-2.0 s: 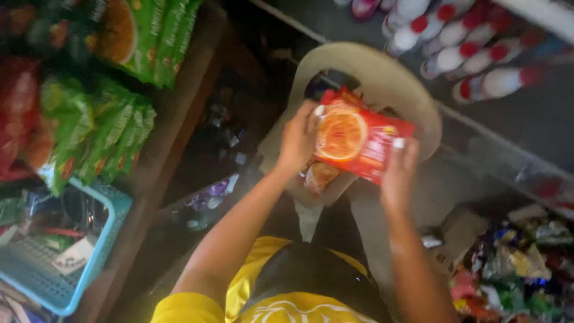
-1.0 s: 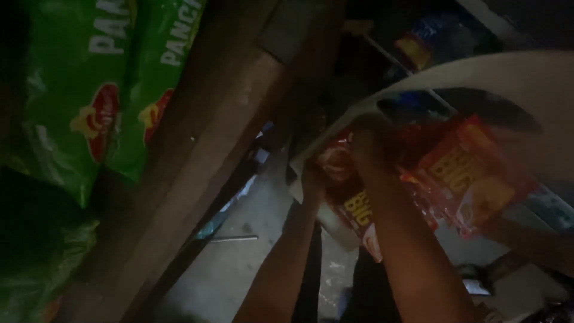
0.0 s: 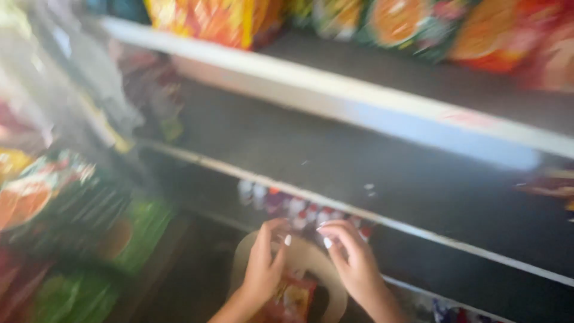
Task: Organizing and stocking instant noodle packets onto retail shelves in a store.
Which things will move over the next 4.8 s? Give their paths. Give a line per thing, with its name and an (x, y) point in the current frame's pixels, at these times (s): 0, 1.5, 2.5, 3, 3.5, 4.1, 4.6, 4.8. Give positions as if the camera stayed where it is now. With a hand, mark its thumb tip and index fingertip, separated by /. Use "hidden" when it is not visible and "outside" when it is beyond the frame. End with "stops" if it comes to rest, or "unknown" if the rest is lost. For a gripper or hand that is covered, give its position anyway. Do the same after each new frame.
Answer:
red Pancit Canton noodle packet: (549, 56) outside (263, 237) (248, 289) (256, 308) hidden hidden hidden
left hand: (285, 239)/(282, 221) outside (234, 253)/(231, 252) (240, 306)/(233, 298) outside/(248, 316) (247, 237)/(242, 225) (347, 184)/(346, 158) (435, 147)/(444, 111)
right hand: (330, 243)/(322, 230) outside (278, 207)/(279, 205) (264, 271)/(260, 268) (264, 298)/(262, 291) (256, 223)/(251, 217) (402, 175)/(396, 154) (541, 137)/(543, 108)

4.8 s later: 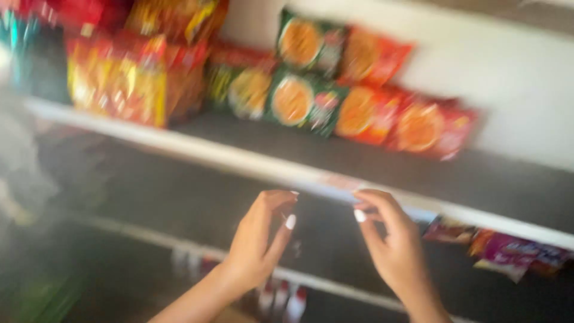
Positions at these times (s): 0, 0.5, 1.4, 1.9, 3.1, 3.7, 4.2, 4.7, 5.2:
red Pancit Canton noodle packet: (432, 128) (432, 128) (429, 111) (395, 163) outside outside outside hidden hidden
left hand: (288, 220)/(290, 195) (405, 125)/(400, 105) (398, 100)/(382, 98) (338, 138)/(324, 142) outside outside outside (209, 269)/(208, 246) (334, 202)/(338, 176)
right hand: (362, 215)/(360, 195) (490, 131)/(513, 111) (459, 115)/(452, 107) (462, 159)/(440, 149) (195, 321)/(188, 314) outside outside/(160, 319) (232, 274)/(226, 263) (413, 191)/(411, 179)

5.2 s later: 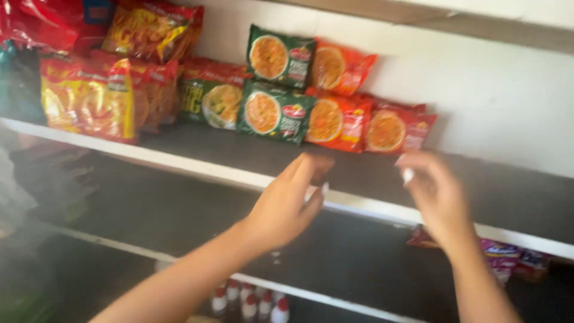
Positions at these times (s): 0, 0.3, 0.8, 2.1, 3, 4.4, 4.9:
red Pancit Canton noodle packet: (398, 131) (398, 131) (391, 121) (272, 221) outside hidden hidden
left hand: (323, 192)/(326, 163) (401, 112)/(403, 91) (383, 116)/(389, 88) (181, 215)/(182, 211) outside (203, 259)/(198, 237) (331, 131)/(331, 105)
right hand: (407, 178)/(403, 165) (456, 118)/(465, 101) (432, 120)/(431, 112) (279, 196)/(280, 187) outside (234, 258)/(227, 246) (421, 117)/(414, 112)

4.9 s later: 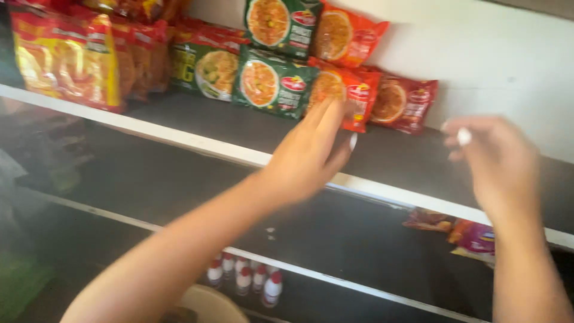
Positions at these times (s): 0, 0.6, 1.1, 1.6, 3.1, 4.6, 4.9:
red Pancit Canton noodle packet: (400, 103) (400, 103) (406, 118) (478, 86) outside outside outside
left hand: (348, 142)/(352, 109) (407, 96)/(417, 82) (388, 121)/(392, 105) (429, 75)/(411, 61) outside (134, 265)/(137, 247) (203, 200)/(214, 178)
right hand: (459, 136)/(450, 128) (460, 90)/(461, 79) (411, 122)/(416, 113) (494, 78)/(501, 79) (138, 314)/(135, 311) (245, 272)/(242, 258) (353, 238)/(345, 220)

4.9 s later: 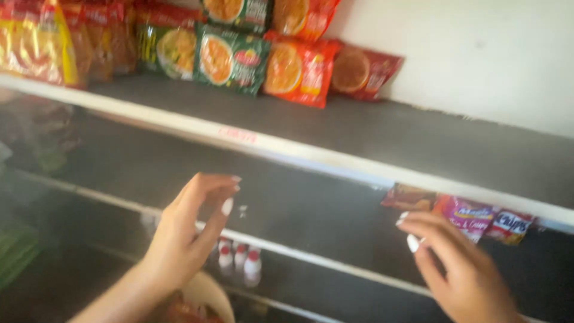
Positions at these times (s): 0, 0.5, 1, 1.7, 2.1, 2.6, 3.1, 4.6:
red Pancit Canton noodle packet: (363, 73) (363, 73) (429, 76) (529, 10) (362, 131) (197, 221) (139, 300) outside
left hand: (221, 212)/(230, 183) (434, 58)/(442, 40) (417, 62)/(422, 40) outside (286, 112)/(299, 110) (140, 228)/(156, 222) (105, 318)/(102, 321) outside
right hand: (417, 246)/(407, 224) (529, 68)/(524, 53) (465, 66)/(462, 43) outside (408, 87)/(421, 75) (231, 199)/(227, 195) (157, 272)/(158, 272) (175, 317)/(170, 312)

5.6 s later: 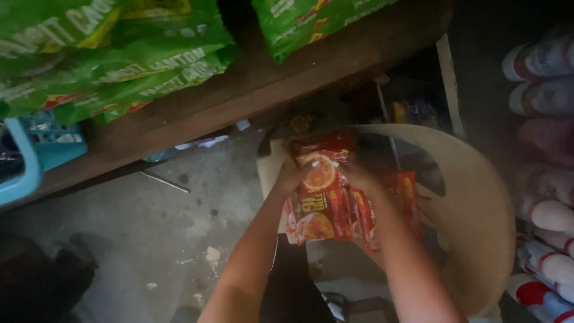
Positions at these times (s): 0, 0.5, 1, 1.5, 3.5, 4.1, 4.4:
red Pancit Canton noodle packet: (323, 167) (321, 170) (319, 189) stops
dark green Pancit Canton noodle packet: hidden hidden hidden hidden hidden (344, 268) (316, 212)
left hand: (315, 163)/(304, 145) (311, 172)/(282, 146) (307, 199)/(286, 168) unknown
right hand: (335, 163)/(335, 156) (342, 151)/(349, 147) (366, 190)/(376, 172) unknown

